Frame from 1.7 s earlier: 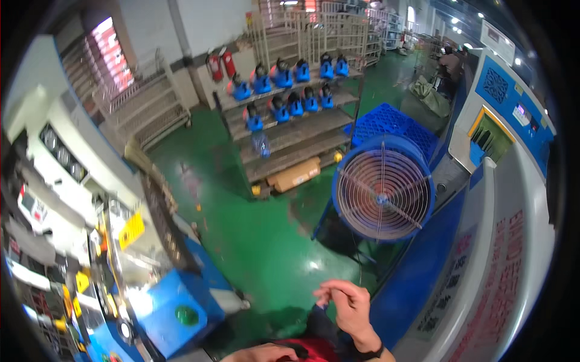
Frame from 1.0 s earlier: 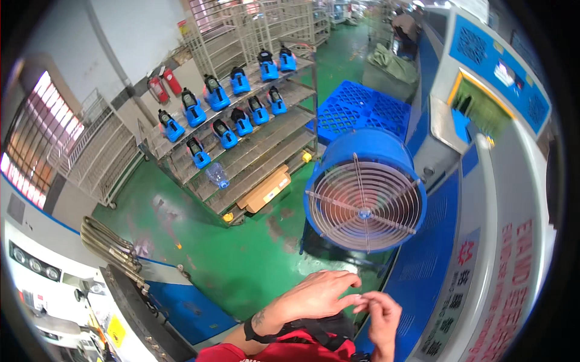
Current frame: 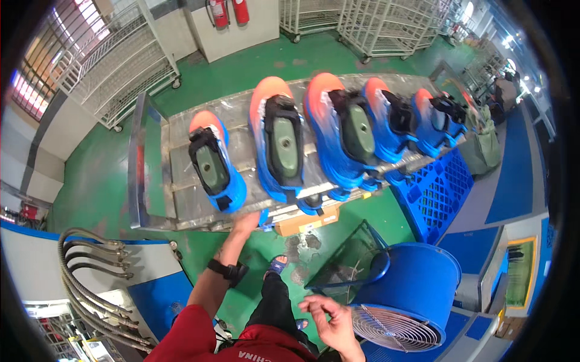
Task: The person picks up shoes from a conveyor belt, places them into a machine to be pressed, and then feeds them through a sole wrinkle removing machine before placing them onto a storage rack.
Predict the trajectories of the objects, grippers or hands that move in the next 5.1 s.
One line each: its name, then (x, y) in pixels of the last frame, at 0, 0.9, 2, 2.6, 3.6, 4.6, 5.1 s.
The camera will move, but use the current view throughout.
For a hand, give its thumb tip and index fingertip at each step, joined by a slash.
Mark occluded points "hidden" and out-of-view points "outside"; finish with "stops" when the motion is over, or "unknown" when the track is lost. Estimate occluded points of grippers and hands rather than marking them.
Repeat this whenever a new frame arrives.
blue and orange sneaker: (264, 218) outside hidden hidden hidden hidden hidden
left hand: (260, 211)/(254, 204) (263, 253)/(268, 230) unknown
right hand: (310, 310)/(302, 301) outside/(374, 335) unknown

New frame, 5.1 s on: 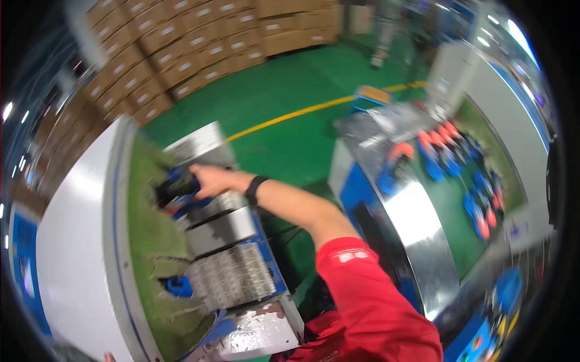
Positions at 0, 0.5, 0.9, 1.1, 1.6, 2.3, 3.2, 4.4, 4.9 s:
blue and orange sneaker: (430, 156) (430, 156) (430, 156) (430, 156) (433, 157) (494, 228) outside outside hidden
left hand: outside outside (413, 230)/(404, 206) (405, 175)/(389, 150) (397, 166)/(397, 159) (483, 235)/(480, 242) outside unknown
right hand: (197, 198)/(190, 173) (375, 283)/(374, 282) (414, 262)/(411, 258) (442, 249)/(440, 248) (427, 167)/(437, 164) (478, 246)/(485, 249) outside outside unknown

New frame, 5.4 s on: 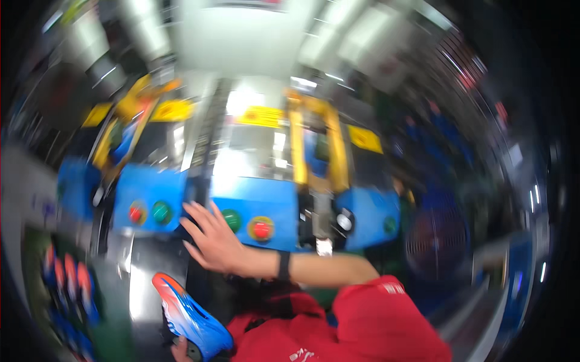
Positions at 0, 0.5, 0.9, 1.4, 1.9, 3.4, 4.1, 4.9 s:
blue and orange sneaker: (192, 319) outside outside outside hidden hidden hidden hidden
blue and orange sneaker: (122, 140) (122, 140) (122, 140) (122, 140) (122, 140) (122, 140) (122, 140) (69, 158)
blue and orange sneaker: (87, 291) (87, 291) (87, 291) hidden hidden (94, 309) (120, 326) (92, 194)
left hand: (180, 339)/(177, 325) (181, 353)/(168, 358) outside outside outside outside (99, 312)/(100, 293) (52, 184)/(58, 174)
right hand: (188, 244)/(185, 220) (199, 325)/(180, 306) (174, 361)/(161, 341) outside unknown

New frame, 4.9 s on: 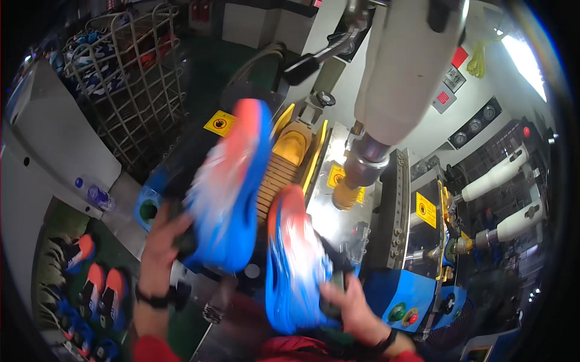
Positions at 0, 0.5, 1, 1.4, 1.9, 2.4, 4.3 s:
blue and orange sneaker: (227, 186) (147, 331) (182, 348) outside outside outside hidden
blue and orange sneaker: (299, 262) (280, 174) (289, 178) stops
blue and orange sneaker: outside outside outside outside outside outside (443, 318)
left hand: (186, 214)/(186, 194) (136, 328)/(140, 313) outside/(163, 352) outside outside outside (442, 265)/(433, 256)
right hand: (319, 288)/(320, 278) (278, 172)/(294, 164) (312, 305)/(327, 276) (300, 355)/(298, 339) outside/(223, 352) outside (445, 340)/(442, 328)

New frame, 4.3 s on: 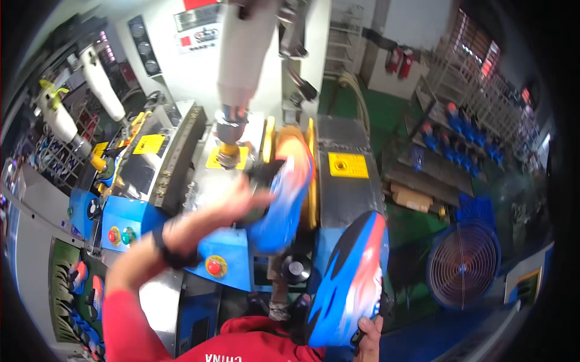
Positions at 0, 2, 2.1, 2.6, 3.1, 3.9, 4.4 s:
blue and orange sneaker: (281, 190) (155, 354) (158, 353) (131, 354) hidden hidden hidden
left hand: (272, 198)/(265, 191) (167, 354)/(162, 357) outside outside outside unknown
right hand: (364, 320)/(372, 296) (177, 340)/(170, 322) (174, 356)/(167, 331) outside/(138, 354) unknown

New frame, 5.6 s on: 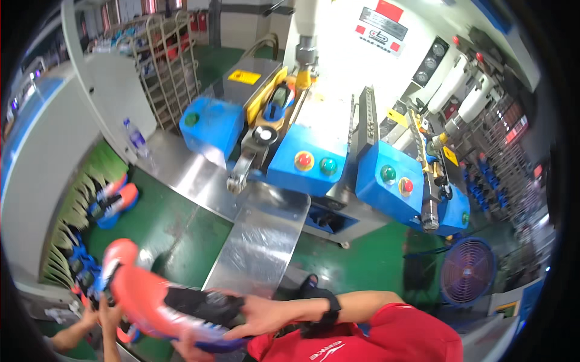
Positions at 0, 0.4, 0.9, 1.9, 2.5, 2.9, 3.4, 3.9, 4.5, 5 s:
blue and orange sneaker: (279, 101) (279, 101) (277, 96) (179, 220) (229, 266) (201, 356) outside hidden hidden hidden
blue and orange sneaker: hidden (428, 155) (428, 155) (428, 155) (428, 155) (428, 155) (428, 155) (428, 155) (428, 155) (416, 158)
blue and orange sneaker: (181, 310) (322, 203) (317, 151) (273, 102) (278, 90) (278, 90) (278, 90) (278, 90) (278, 90) hidden
blue and orange sneaker: (129, 317) (129, 317) (129, 317) (129, 317) (129, 317) (129, 317) (132, 328) (176, 291) (422, 228) (434, 244)
left hand: (178, 321)/(169, 301) (260, 180)/(236, 165) (282, 90)/(273, 92) (162, 234)/(169, 231) (224, 290)/(223, 280) outside outside (177, 323)/(153, 304) (421, 202)/(403, 183) (415, 154)/(407, 146)
right hand: (230, 337)/(209, 297) (347, 233)/(337, 215) (335, 181)/(338, 169) (271, 100)/(285, 103) (307, 224)/(309, 198) (275, 254)/(268, 241) (136, 321)/(125, 311) (217, 318)/(212, 287) (445, 248)/(439, 240) (458, 257)/(450, 254)

